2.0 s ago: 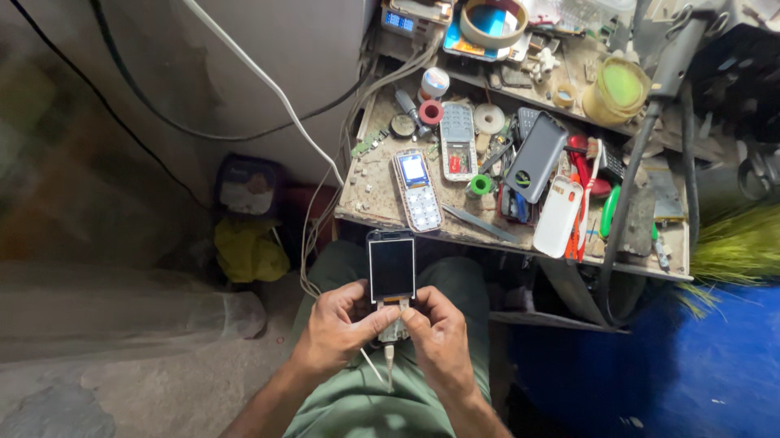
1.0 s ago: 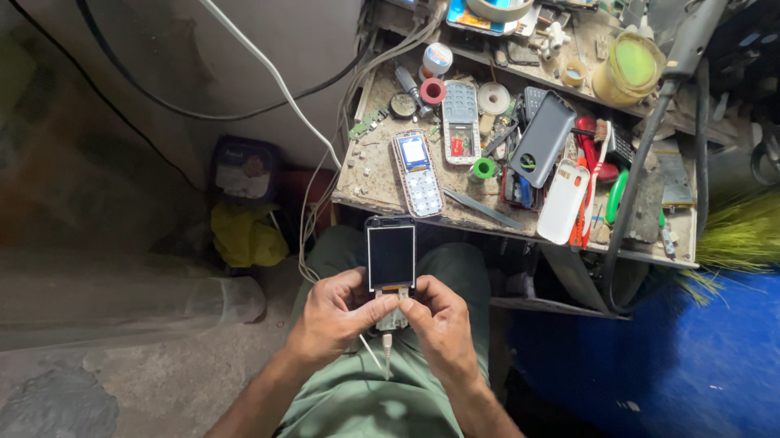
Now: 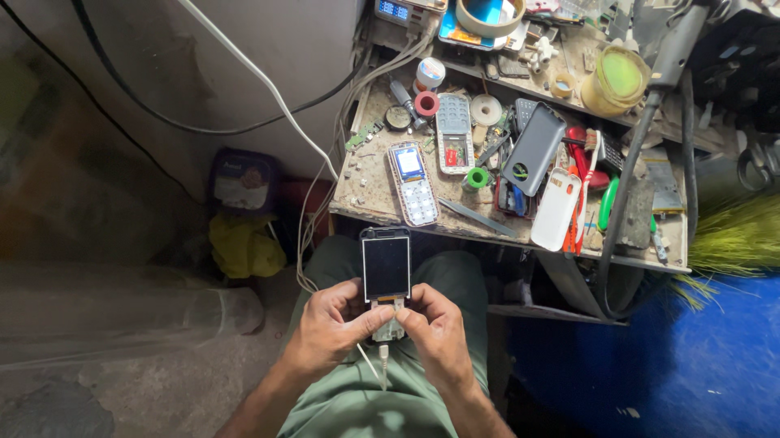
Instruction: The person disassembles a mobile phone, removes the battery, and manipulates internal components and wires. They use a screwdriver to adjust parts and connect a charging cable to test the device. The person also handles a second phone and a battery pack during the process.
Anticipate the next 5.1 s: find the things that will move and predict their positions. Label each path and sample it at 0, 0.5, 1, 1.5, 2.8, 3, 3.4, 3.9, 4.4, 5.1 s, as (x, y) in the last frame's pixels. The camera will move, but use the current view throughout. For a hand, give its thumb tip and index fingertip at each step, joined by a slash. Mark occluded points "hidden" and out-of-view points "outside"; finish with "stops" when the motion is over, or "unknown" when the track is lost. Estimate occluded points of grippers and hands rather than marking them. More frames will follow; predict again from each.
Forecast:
black keypad phone with exposed screen: (386, 283) (386, 284) (384, 283) (355, 274) (320, 295) (285, 293) (260, 290) (252, 296) (267, 294) (332, 282)
green and white phone battery: hidden hidden hidden (354, 298) (490, 289) (522, 265) (553, 322) (553, 313) (458, 300) (367, 299)
white charging cable: (384, 370) (384, 370) (384, 370) (349, 373) (355, 359) (356, 334) (346, 323) (339, 328) (342, 340) (341, 377)
left hand: (387, 313)/(393, 300) (386, 312)/(393, 299) (385, 308)/(381, 280) (337, 271)/(377, 275) (298, 285)/(343, 277) (257, 287)/(303, 247) (228, 287)/(280, 245) (222, 290)/(276, 247) (232, 285)/(292, 241) (298, 263)/(355, 246)
right hand: (400, 312)/(398, 311) (399, 312)/(398, 312) (397, 311)/(397, 311) (376, 308)/(382, 290) (499, 292)/(494, 272) (535, 275)/(539, 256) (653, 367)/(650, 359) (613, 384)/(631, 359) (465, 308)/(456, 290) (394, 291)/(395, 264)

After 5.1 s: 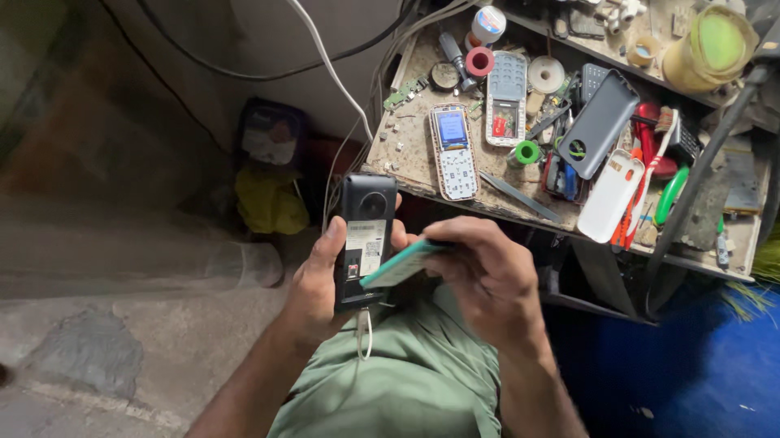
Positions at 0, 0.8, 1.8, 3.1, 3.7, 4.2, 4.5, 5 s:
black keypad phone with exposed screen: (364, 242) (344, 225) (391, 229) (405, 234) (406, 234) (403, 229) (392, 202) (373, 182)
green and white phone battery: (400, 264) (346, 251) hidden hidden hidden hidden hidden hidden
small white keypad phone body: (455, 153) (455, 153) (455, 153) (455, 153) (455, 153) (455, 153) (455, 153) (444, 138)
white charging cable: (367, 341) (350, 343) (381, 330) (392, 326) (392, 326) (392, 326) (382, 310) (370, 304)
left hand: (331, 218)/(391, 206) (324, 222)/(369, 210) (380, 263)/(382, 233) (395, 269)/(397, 260) (396, 267)/(398, 261) (391, 261)/(395, 254) (381, 236)/(386, 224) (364, 218)/(369, 194)
right hand: (429, 259)/(434, 231) (354, 294)/(352, 263) (411, 263)/(401, 238) (411, 258)/(410, 249) (412, 258)/(411, 247) (417, 252)/(414, 236) (452, 193)/(482, 167) (431, 169)/(472, 138)

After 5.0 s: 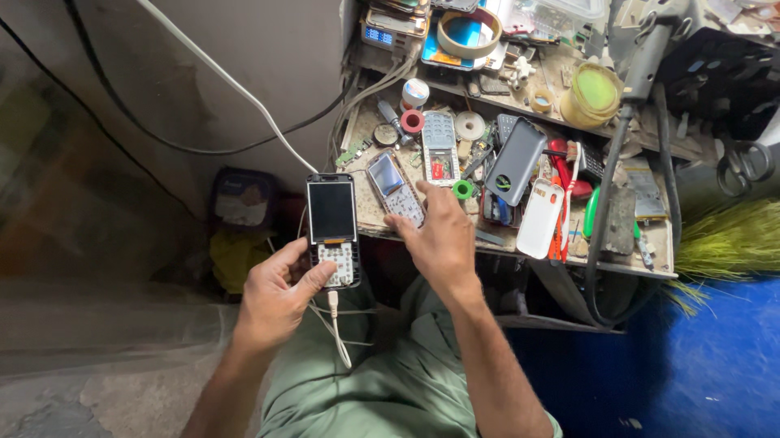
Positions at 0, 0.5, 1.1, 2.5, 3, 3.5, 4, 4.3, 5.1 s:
black keypad phone with exposed screen: (333, 231) (369, 219) (387, 200) (382, 203) stops
small white keypad phone body: (396, 190) (457, 183) (489, 275) (464, 319) (486, 336) (490, 334) (481, 340) (453, 337) (488, 337)
white phone front cover with grey keypad: (440, 147) (440, 147) (440, 147) hidden (460, 122) (394, 267) (389, 355) (403, 357) (404, 391)
white charging cable: (341, 341) (362, 325) (371, 302) stops
left hand: (332, 266)/(336, 245) (363, 251)/(346, 223) (382, 223)/(359, 213) (475, 159)/(443, 129) (461, 165)/(435, 92) (378, 295)/(360, 195) (371, 389)/(352, 276) (391, 384)/(371, 273) (393, 437)/(357, 294)
right hand: (388, 217)/(420, 187) (475, 201)/(461, 204) (498, 301)/(481, 278) (460, 335)/(470, 316) (503, 334)/(483, 330) (519, 331)/(482, 321) (513, 339)/(476, 322) (480, 349)/(455, 321) (522, 332)/(483, 328)

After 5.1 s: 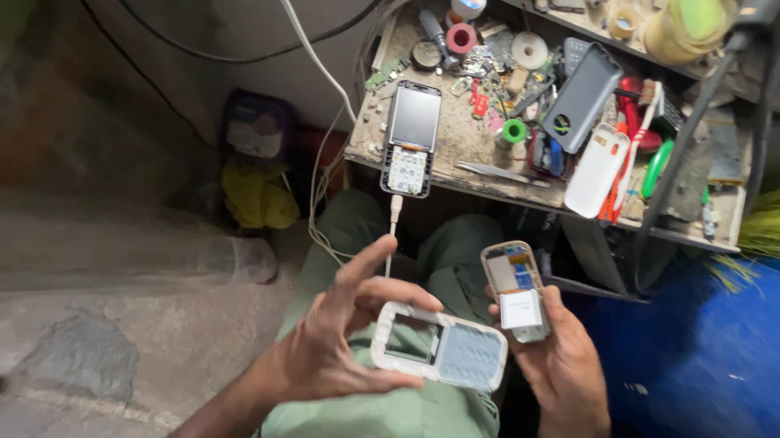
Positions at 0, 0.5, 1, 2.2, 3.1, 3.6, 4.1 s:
small white keypad phone body: (517, 291) (522, 306) (494, 282) (509, 313) (443, 314) (443, 317) (438, 321)
white phone front cover with grey keypad: (439, 347) (440, 354) (386, 329) (422, 331) (407, 312) (408, 313) (414, 327)
left hand: (417, 388)/(388, 235) (414, 400)/(379, 245) (365, 371)/(339, 241) (404, 357)/(396, 248) (426, 351)/(404, 243) (428, 351)/(410, 251) (428, 353)/(412, 252)
right hand: (556, 289)/(511, 281) (544, 305)/(515, 300) (489, 297)/(503, 276) (543, 316)/(499, 291) (449, 348)/(456, 292) (445, 354)/(457, 295) (440, 358)/(445, 304)

